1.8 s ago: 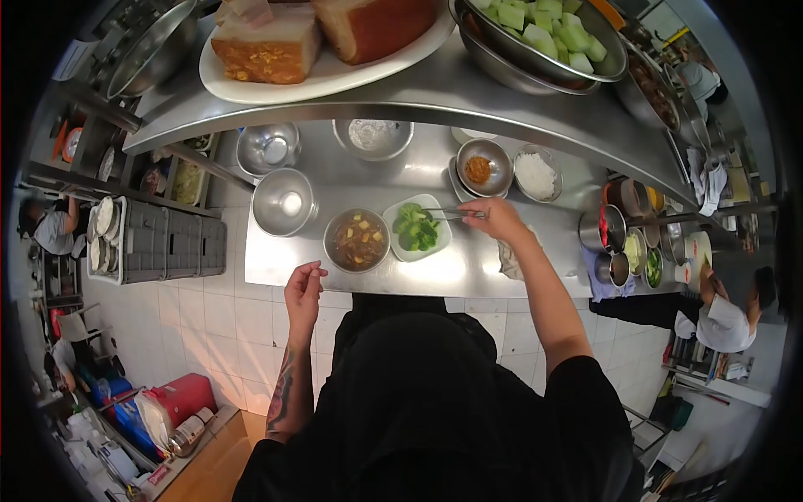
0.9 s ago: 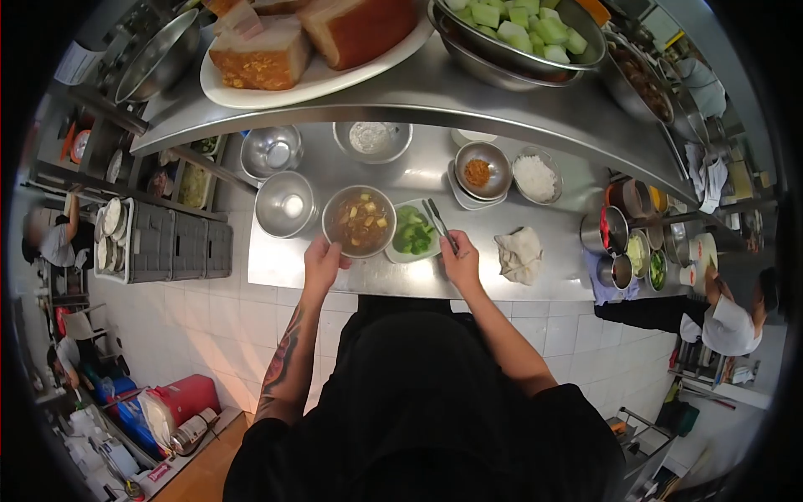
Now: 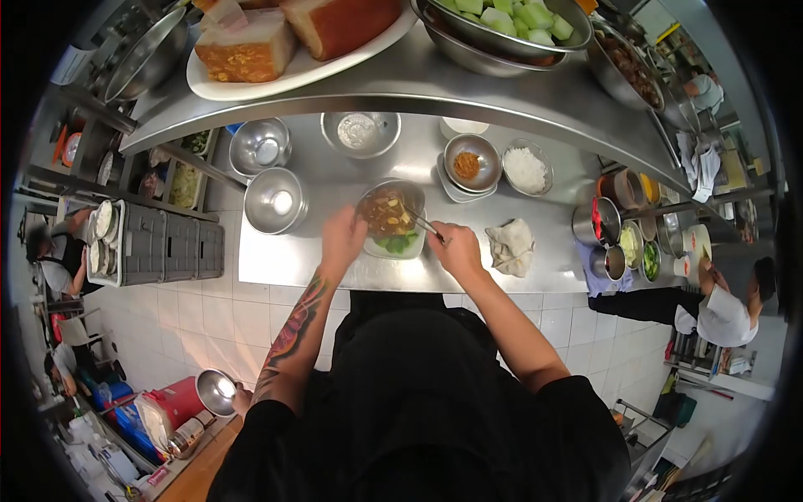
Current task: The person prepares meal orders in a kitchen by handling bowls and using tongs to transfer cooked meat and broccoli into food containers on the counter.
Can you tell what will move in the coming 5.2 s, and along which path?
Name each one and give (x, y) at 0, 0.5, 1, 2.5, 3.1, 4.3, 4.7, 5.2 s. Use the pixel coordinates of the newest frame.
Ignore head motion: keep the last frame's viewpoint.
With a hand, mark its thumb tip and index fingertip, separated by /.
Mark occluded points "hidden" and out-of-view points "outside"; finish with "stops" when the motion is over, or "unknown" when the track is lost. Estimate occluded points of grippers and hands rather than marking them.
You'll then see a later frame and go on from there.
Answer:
steel mixing bowl of meat and sauce: (390, 210) (389, 208) (389, 203) (383, 200) (382, 200) (391, 192) (386, 193) (398, 201)
metal tongs: (424, 223) (427, 239) (430, 254) (428, 259) (426, 259) (433, 237) (433, 239) (430, 231)
left hand: (361, 215)/(354, 220) (362, 212)/(354, 220) (361, 207)/(354, 217) (359, 212)/(360, 215) (358, 213)/(360, 214) (364, 203)/(363, 205) (360, 208)/(358, 208) (371, 220)/(365, 220)
right hand: (432, 232)/(435, 230) (436, 254)/(438, 244) (440, 262)/(442, 251) (439, 266)/(439, 255) (434, 263)/(432, 254) (439, 248)/(441, 235) (440, 248)/(442, 235) (430, 235)/(432, 222)

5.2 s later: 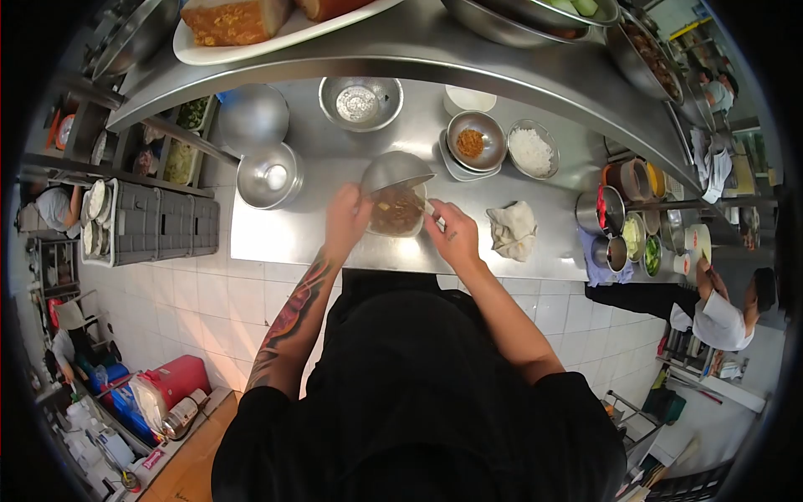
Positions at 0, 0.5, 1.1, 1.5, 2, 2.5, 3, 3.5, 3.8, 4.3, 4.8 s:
steel mixing bowl of meat and sauce: (397, 177) (397, 175) (400, 176) (400, 171) (399, 171) (397, 178) (402, 181) (378, 171) (354, 173) (351, 188) (397, 193)
metal tongs: (429, 210) (442, 199) (447, 213) (448, 208) (402, 212) (427, 191) (435, 205) (432, 227) (493, 211) (606, 225) hidden
left hand: (367, 196)/(361, 195) (366, 194)/(361, 193) (368, 200)/(365, 190) (369, 201)/(364, 194) (371, 196)/(368, 193) (364, 200)/(361, 198) (370, 205)/(369, 196) (360, 195)/(357, 185) (349, 201)/(349, 202) (344, 219)/(344, 220) (364, 193)/(369, 195)
right hand: (429, 214)/(432, 200) (442, 201)/(444, 188) (444, 215)/(443, 202) (448, 209)/(447, 195) (417, 232)/(415, 215) (435, 205)/(433, 185) (444, 216)/(441, 201) (443, 242)/(445, 230) (491, 231)/(492, 219) (623, 216)/(618, 218) (428, 175)/(434, 165)

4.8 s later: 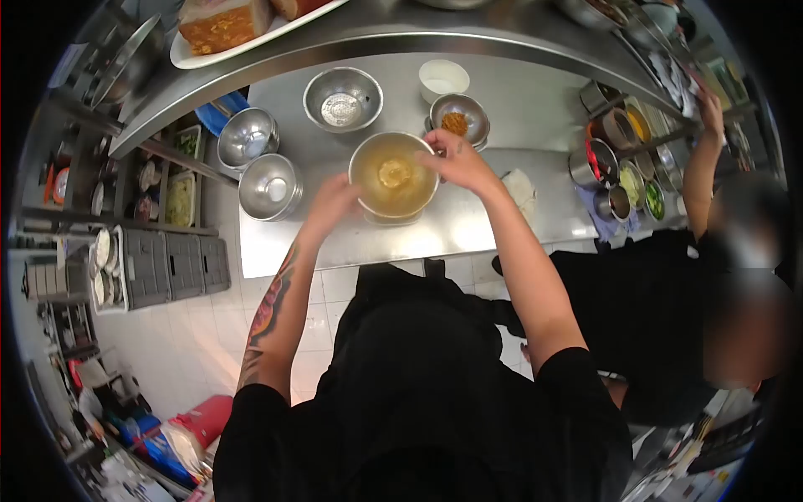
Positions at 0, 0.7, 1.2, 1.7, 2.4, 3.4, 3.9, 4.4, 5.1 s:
steel mixing bowl of meat and sauce: (394, 174) (508, 376) (530, 438) (640, 449) hidden hidden hidden hidden hidden
white square dish: (391, 216) (393, 191) (376, 222) (387, 316) (280, 359) (379, 217) (383, 191) stops
crumpled white cloth: (518, 195) (518, 195) (518, 195) (518, 195) (518, 195) (518, 195) (450, 203) (435, 199) (435, 199)
round white paper container: hidden hidden hidden hidden hidden (474, 163) (474, 163) (474, 163) (504, 170)
left hand: (362, 181)/(368, 183) (378, 205)/(381, 199) (363, 240)/(365, 235) (371, 336)/(375, 329) (271, 380)/(269, 367) (368, 238)/(365, 233) (370, 211)/(368, 206) stops
right hand: (419, 151)/(423, 143) (509, 397)/(505, 394) (522, 444)/(519, 442) (628, 455)/(627, 447) (451, 417)/(450, 419) (475, 203)/(474, 199) (451, 214)/(462, 198) (460, 235)/(465, 220) (524, 193)/(526, 182)

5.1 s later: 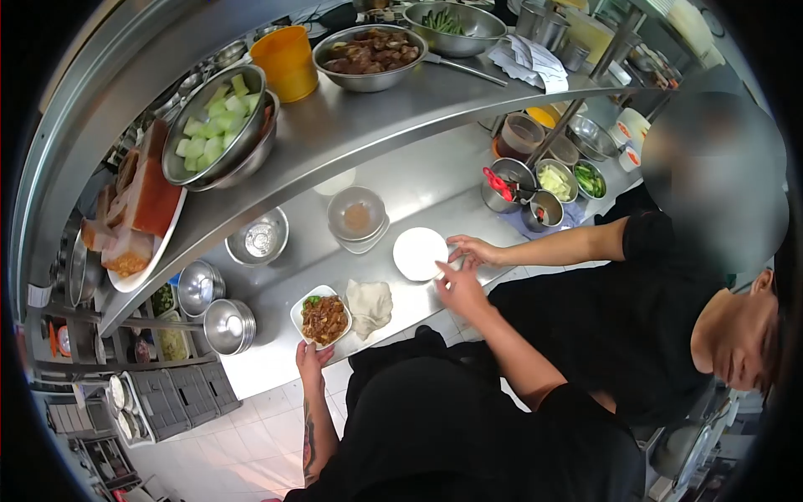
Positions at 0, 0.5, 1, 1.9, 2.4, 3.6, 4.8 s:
white square dish: (321, 318) (323, 316) (323, 316) (321, 317) (316, 319) (322, 323) (374, 278)
metal tongs: hidden hidden hidden (531, 192) (560, 183) (367, 307) (458, 265)
left hand: (312, 338)/(313, 333) (311, 337)/(312, 333) (314, 337)/(315, 332) (312, 339)/(311, 335) (309, 343)/(314, 341) (315, 346)/(317, 338) (352, 299)/(355, 293)
right hand: (440, 275)/(438, 263) (517, 176)/(521, 176) (530, 199)/(531, 192) (540, 208)/(542, 199) (563, 194)/(568, 184) (382, 322)/(382, 311) (469, 277)/(467, 267)

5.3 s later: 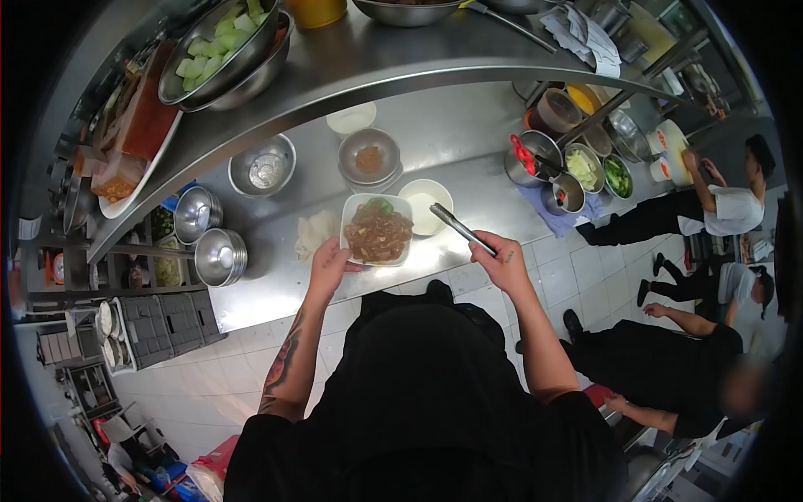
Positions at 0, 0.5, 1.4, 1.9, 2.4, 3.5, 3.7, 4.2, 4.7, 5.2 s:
white square dish: (376, 230) (377, 238) (373, 249) (376, 246) (375, 243) (375, 238) stops
metal tongs: (463, 230) (412, 223) (413, 246) (446, 220) (411, 247) (425, 225) (445, 211) (407, 234) stops
small broccoli floret: (384, 206) (391, 218) (423, 209) (423, 209) (423, 209) (423, 209) hidden hidden hidden hidden
small broccoli floret: hidden hidden (390, 237) (422, 210) (428, 197) (428, 197) hidden hidden hidden hidden
broccoli floret: hidden hidden hidden hidden hidden (401, 218) (421, 204) stops
left hand: (349, 247)/(352, 245) (344, 249)/(353, 239) (343, 249)/(352, 246) (346, 242)/(352, 240) (341, 230)/(344, 223) (352, 269)/(351, 256) (359, 268)/(358, 256) (344, 252)/(344, 240) (341, 248)/(342, 239) (346, 255)/(345, 244)
right hand: (473, 242)/(471, 234) (431, 225)/(432, 230) (431, 255)/(432, 247) (459, 234)/(457, 235) (431, 254)/(433, 252) (451, 240)/(443, 223) (466, 225)/(461, 212) (425, 244)/(427, 242) (427, 248)/(429, 248) (433, 247)/(434, 242)

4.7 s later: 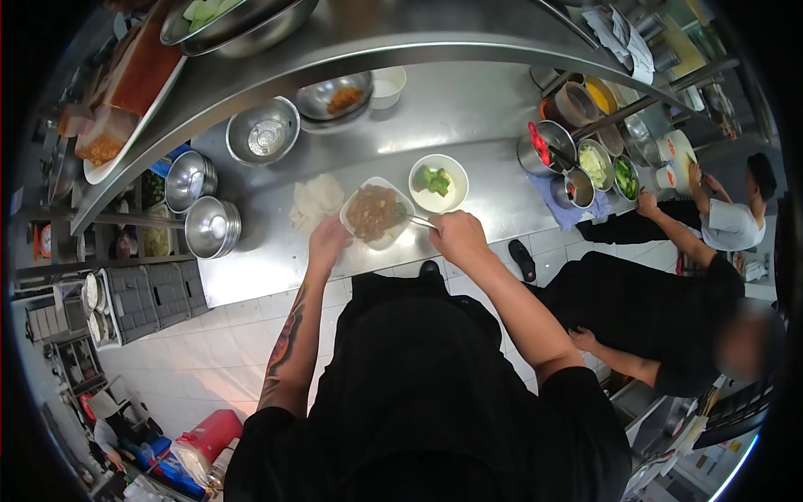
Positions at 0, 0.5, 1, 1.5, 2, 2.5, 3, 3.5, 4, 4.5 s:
metal tongs: (419, 221) (426, 216) (459, 195) (418, 203) (411, 223) (405, 210) (427, 209) (439, 212) (396, 204) (405, 211)
broccoli floret: hidden (403, 205) (436, 184) (438, 186) (438, 186) hidden hidden hidden hidden hidden
broccoli floret: hidden hidden hidden hidden hidden hidden (390, 196) (426, 195) stops
right hand: (437, 230)/(439, 229) (447, 230)/(447, 224) (474, 207)/(475, 200) (426, 210)/(430, 209) (421, 230)/(423, 227) (423, 219)/(426, 219) (438, 219)/(437, 213) (441, 217)/(442, 207) (414, 212)/(418, 212) (420, 219)/(420, 219)

